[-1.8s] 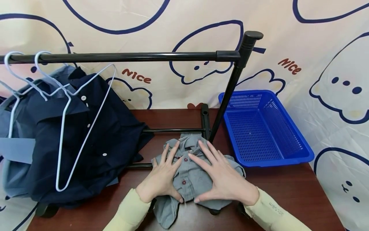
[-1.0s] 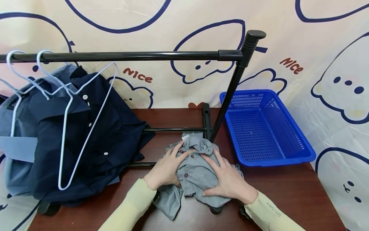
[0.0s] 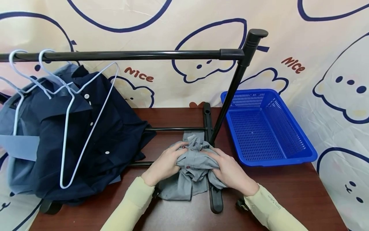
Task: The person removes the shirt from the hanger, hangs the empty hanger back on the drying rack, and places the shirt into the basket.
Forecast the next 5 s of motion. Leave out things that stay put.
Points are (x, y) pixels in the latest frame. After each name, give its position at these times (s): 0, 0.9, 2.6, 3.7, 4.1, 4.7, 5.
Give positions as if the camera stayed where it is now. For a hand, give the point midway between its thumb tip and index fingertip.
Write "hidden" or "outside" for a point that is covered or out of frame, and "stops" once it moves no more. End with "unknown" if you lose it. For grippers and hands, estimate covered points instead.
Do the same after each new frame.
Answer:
gray button shirt: (195, 167) (212, 142) (324, 66) (324, 63) (298, 87) (269, 110) (268, 118)
left hand: (180, 156) (199, 137) (313, 73) (263, 98) (268, 103) (241, 103) (242, 106)
right hand: (203, 159) (225, 141) unknown

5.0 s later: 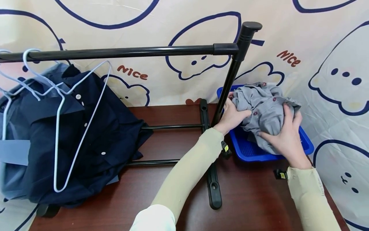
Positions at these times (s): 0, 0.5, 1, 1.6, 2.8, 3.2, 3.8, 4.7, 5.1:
gray button shirt: (265, 113) (258, 122) (255, 122) (254, 122) (255, 127) (261, 125) stops
left hand: (238, 101) (242, 103) (241, 117) (241, 118) (254, 108) (258, 107) (248, 114) (185, 121) (169, 122)
right hand: (268, 118) (263, 122) (251, 132) (243, 140) (252, 125) (257, 117) (250, 116) (233, 117) (210, 103)

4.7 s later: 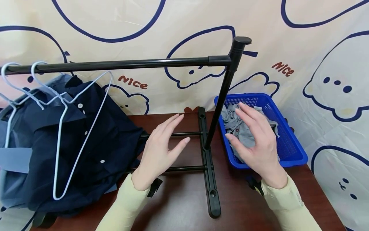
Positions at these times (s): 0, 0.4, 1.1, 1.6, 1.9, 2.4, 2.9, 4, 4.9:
navy button shirt: (82, 148) (82, 148) (82, 148) (82, 148) (82, 148) (82, 148) (82, 148) (86, 145) (85, 138)
light blue wire hanger: (44, 105) (44, 105) (44, 105) (44, 105) (44, 105) (44, 105) (44, 105) (45, 102) (24, 104)
left hand: (183, 128) (167, 129) (144, 126) (131, 125) (121, 124) (71, 129) (5, 140) (34, 137) (17, 141)
right hand: (228, 123) (205, 109) (164, 70) (164, 60) stops

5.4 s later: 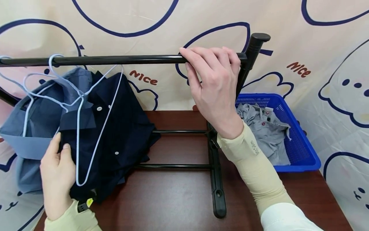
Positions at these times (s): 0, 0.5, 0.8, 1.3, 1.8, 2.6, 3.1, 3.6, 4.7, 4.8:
navy button shirt: (105, 138) (115, 147) (120, 148) (126, 145) (140, 146) (148, 144) (160, 144) (167, 157) (214, 163) (216, 163)
light blue wire hanger: (68, 107) (101, 116) (113, 122) (114, 125) (135, 125) (138, 123) (148, 123) (153, 135) (204, 138) (206, 138)
left hand: (55, 137) (86, 141) (96, 144) (109, 142) (129, 145) (130, 141) (135, 144) (135, 149) (179, 155) (181, 154)
right hand: (180, 55) (180, 55) (180, 54) (180, 54) (181, 54) (181, 54) (190, 78) (197, 126) (256, 145) (257, 147)

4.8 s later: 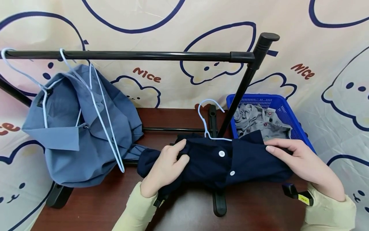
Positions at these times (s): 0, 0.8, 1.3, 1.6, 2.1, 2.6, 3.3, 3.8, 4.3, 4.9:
navy button shirt: (218, 162) (201, 164) (201, 163) (200, 164) (200, 166) stops
light blue wire hanger: (209, 137) (200, 141) (199, 137) (201, 139) (211, 143) (216, 148) (226, 143) (228, 139) (232, 136) (222, 139)
left hand: (183, 152) (179, 146) (174, 146) (175, 145) (186, 150) (189, 154) (166, 144) (155, 140) (156, 140) (163, 133)
right hand: (260, 147) (241, 158) (243, 151) (239, 152) (222, 152) (217, 154) (233, 148) (240, 144) (242, 142) (232, 146)

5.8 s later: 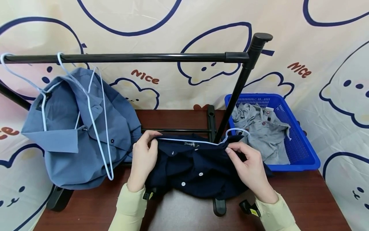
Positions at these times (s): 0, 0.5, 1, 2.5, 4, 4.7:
light blue wire hanger: (214, 144) (217, 141) (220, 140) (218, 137) (204, 136) (190, 141)
left hand: (153, 136) (151, 136) (154, 138) (158, 138) (129, 128) (177, 139)
right hand: (223, 150) (227, 148) (231, 147) (227, 144) (211, 142) (198, 145)

